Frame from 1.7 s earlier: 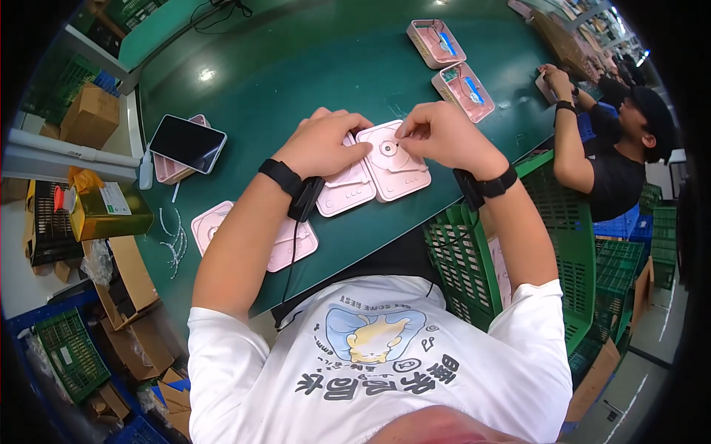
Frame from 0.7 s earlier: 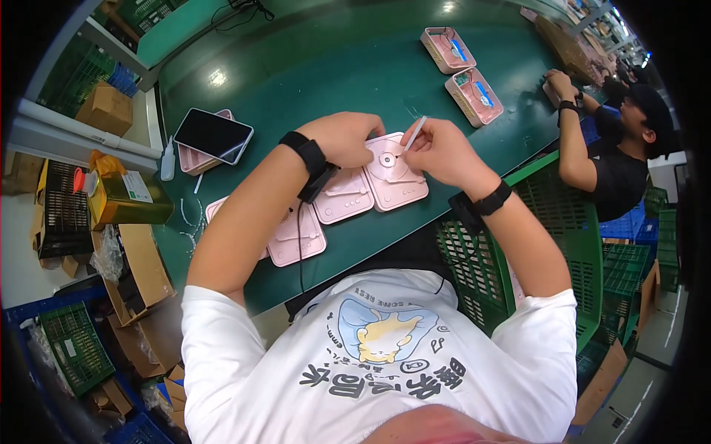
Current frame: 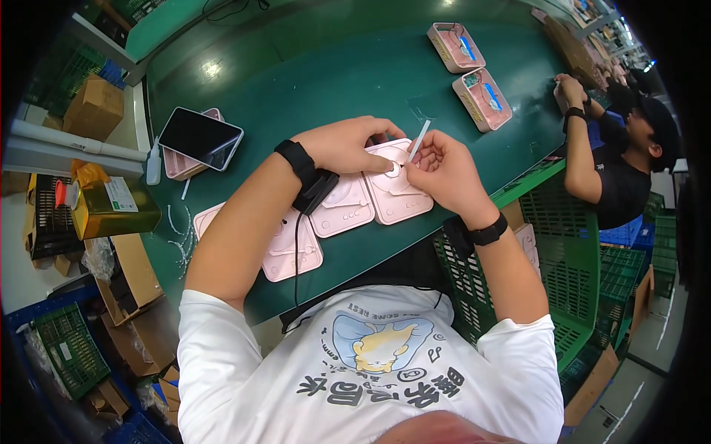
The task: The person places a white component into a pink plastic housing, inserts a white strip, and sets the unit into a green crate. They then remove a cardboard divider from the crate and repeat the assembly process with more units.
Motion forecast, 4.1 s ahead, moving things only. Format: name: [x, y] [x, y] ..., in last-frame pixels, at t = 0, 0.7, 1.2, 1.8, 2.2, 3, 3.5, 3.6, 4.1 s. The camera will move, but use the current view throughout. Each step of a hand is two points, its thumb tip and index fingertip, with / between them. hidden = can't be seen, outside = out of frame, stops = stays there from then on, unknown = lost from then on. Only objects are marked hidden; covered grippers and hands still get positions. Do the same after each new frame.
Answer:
pink plastic housing: [398, 182] [398, 181] [410, 185] [414, 193] [414, 201] [422, 201] [426, 198] [427, 200] [432, 203]
left hand: [390, 168]/[397, 139] [395, 167]/[400, 143] [392, 160]/[387, 152] [387, 206]/[382, 194] [394, 251]/[403, 217] [413, 246]/[422, 181] [414, 239]/[427, 196] [416, 243]/[424, 208] [425, 252]/[440, 202]
right hand: [404, 165]/[408, 155] [407, 168]/[405, 144] [416, 167]/[427, 162] [425, 182]/[415, 170] [430, 190]/[417, 178] [434, 201]/[436, 196] [433, 188]/[439, 178] stops

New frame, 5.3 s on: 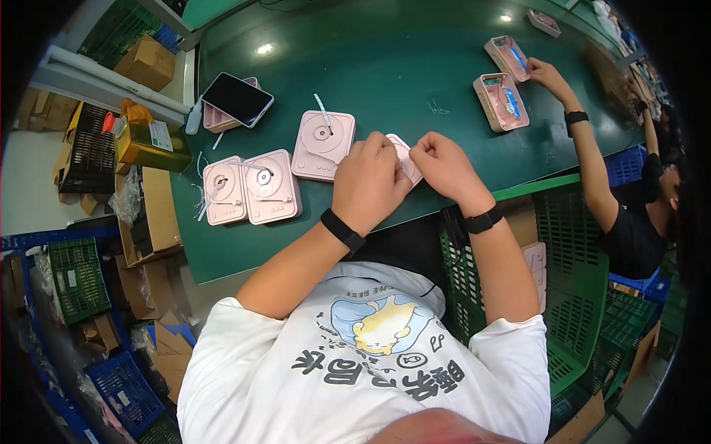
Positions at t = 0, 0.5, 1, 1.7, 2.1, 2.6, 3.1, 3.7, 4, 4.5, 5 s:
pink plastic housing: [400, 164] [399, 165] [397, 176] [400, 175] [400, 175] [401, 172] [394, 165] [500, 94] [506, 97] stops
pink plastic housing: [323, 145] [323, 145] [323, 145] [323, 145] [323, 145] [323, 145] [323, 145] [350, 140] [359, 142] [351, 130] [339, 122]
left hand: [395, 173]/[389, 170] [396, 170]/[389, 161] [395, 169]/[388, 155] [396, 175]/[396, 145] [392, 170]/[393, 143] [392, 182]/[394, 143] [378, 142]/[396, 126] [337, 187]/[337, 92] [346, 132]/[333, 68] [333, 109]/[340, 95] [320, 104]/[326, 97]
right hand: [413, 151]/[419, 157] [410, 153]/[416, 157] [411, 150]/[417, 154] [408, 172]/[410, 167] [406, 168]/[405, 166] [408, 175]/[407, 172] [417, 191]/[417, 123] [483, 100]/[517, 92] [356, 116]/[363, 104] [356, 114]/[360, 106] [345, 109]/[349, 103]

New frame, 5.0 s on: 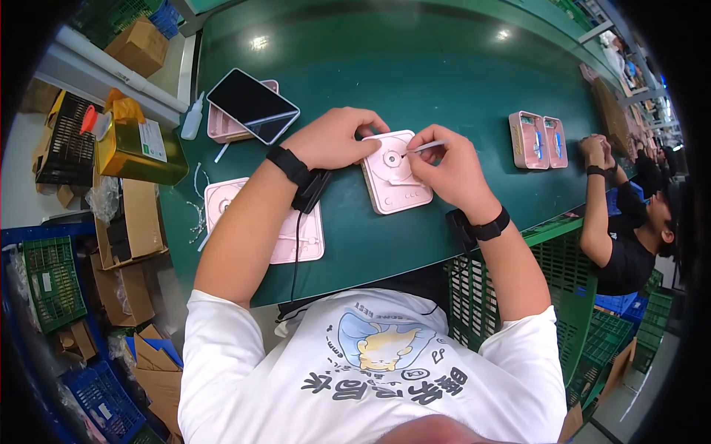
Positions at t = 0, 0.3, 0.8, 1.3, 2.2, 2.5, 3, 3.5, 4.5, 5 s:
pink plastic housing: [397, 172] [391, 176] [394, 180] [397, 180] [387, 177] [395, 181] [406, 180] [410, 178] [402, 177] [400, 178]
left hand: [377, 145]/[381, 134] [371, 148]/[374, 137] [379, 163]/[373, 154] [382, 169]/[369, 165] [387, 159]/[384, 153] [391, 159]/[389, 155] [394, 164]/[395, 157] [402, 166]/[399, 155] [394, 155]/[386, 149] [389, 161]/[374, 158]
right hand: [408, 159]/[412, 152] [403, 163]/[402, 144] [412, 171]/[398, 151] [417, 174]/[401, 154] [385, 185]/[391, 179] [400, 183]/[409, 175] [423, 178]/[422, 170] [427, 174]/[427, 163] [422, 168]/[411, 155] [417, 172]/[409, 159]

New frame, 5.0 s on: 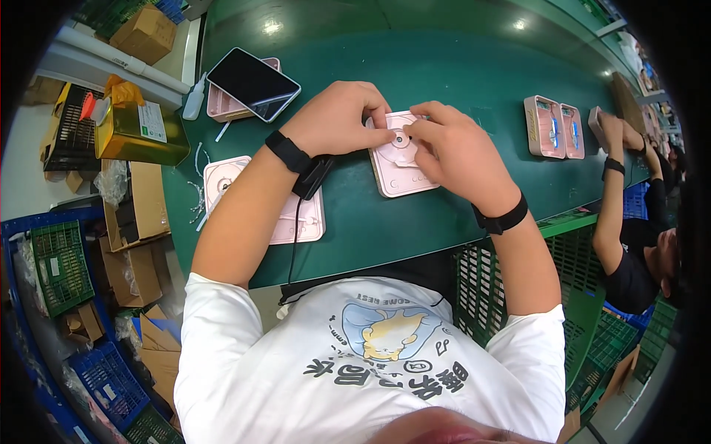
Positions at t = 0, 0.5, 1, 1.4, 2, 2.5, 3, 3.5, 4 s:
pink plastic housing: [403, 154] [402, 157] [400, 157] [405, 157] [400, 160] [407, 154] [397, 142] [402, 142] [390, 142]
left hand: [390, 136]/[374, 131] [399, 140]/[396, 132] [397, 139]/[403, 138] [397, 142]/[405, 140] [402, 160]/[402, 146] [416, 155]/[412, 142] [414, 145]/[414, 137] [412, 148]/[407, 141] [410, 141]/[414, 120]
right hand: [422, 148]/[413, 134] [428, 149]/[424, 140] [403, 162]/[415, 158] [423, 160]/[429, 153] [423, 157]/[426, 145] [430, 151]/[433, 142] [432, 150]/[447, 148] [434, 139]/[443, 148] [432, 145]/[440, 148]

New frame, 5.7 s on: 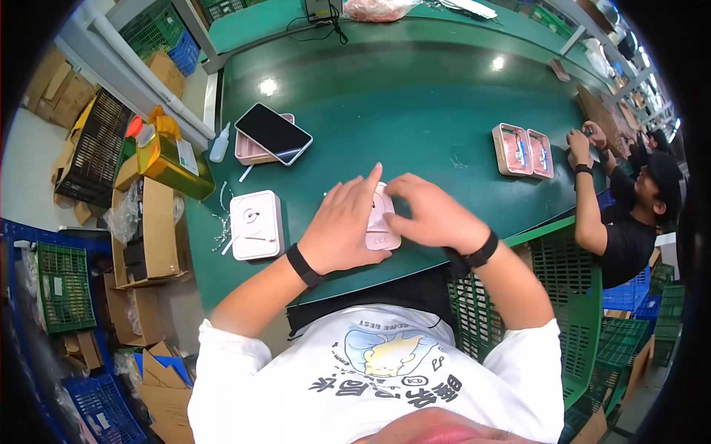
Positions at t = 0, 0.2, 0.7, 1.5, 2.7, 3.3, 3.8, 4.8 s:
pink plastic housing: [378, 219] [370, 219] [372, 209] [377, 208] [393, 210] [396, 215] [386, 209] [378, 211]
left hand: [378, 252]/[375, 168] [366, 254]/[359, 169] [365, 247]/[347, 162] [372, 246]/[357, 163] [400, 242]/[388, 164] [412, 248]/[398, 170] [383, 241]/[370, 164] [366, 191]/[362, 186]
right hand: [397, 207]/[395, 187] [367, 210]/[366, 196] [381, 199]/[382, 194] [390, 198]/[389, 191] [410, 198]/[408, 190] [420, 208]/[418, 207] [394, 200]/[393, 191] [383, 195]/[382, 187]

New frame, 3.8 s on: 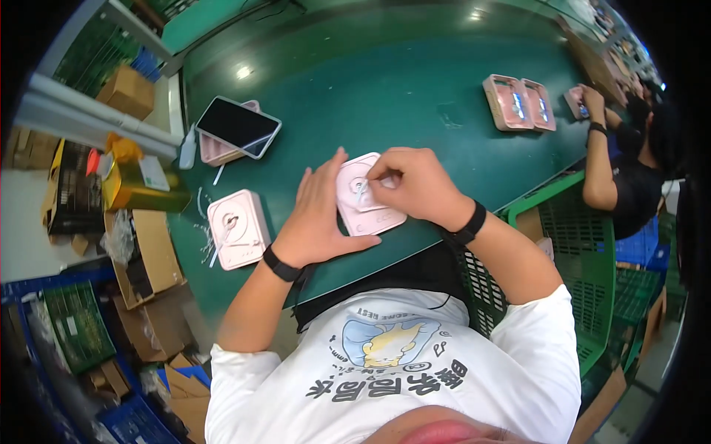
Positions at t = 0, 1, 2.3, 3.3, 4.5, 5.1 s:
pink plastic housing: [369, 196] [349, 210] [347, 244] [466, 207] [342, 236] [498, 114]
pink plastic housing: [238, 229] [238, 229] [238, 229] [238, 229] [238, 229] [248, 239]
left hand: [370, 239]/[337, 150] [338, 185]/[332, 179] [363, 270]/[335, 202] [404, 243]/[421, 200] [347, 242]/[332, 201] [274, 292]/[225, 260]
right hand: [375, 189]/[372, 179] [359, 186]/[356, 177] [361, 229]/[363, 217] [420, 200]/[425, 188] [376, 244]/[365, 214] [481, 113]/[511, 94]

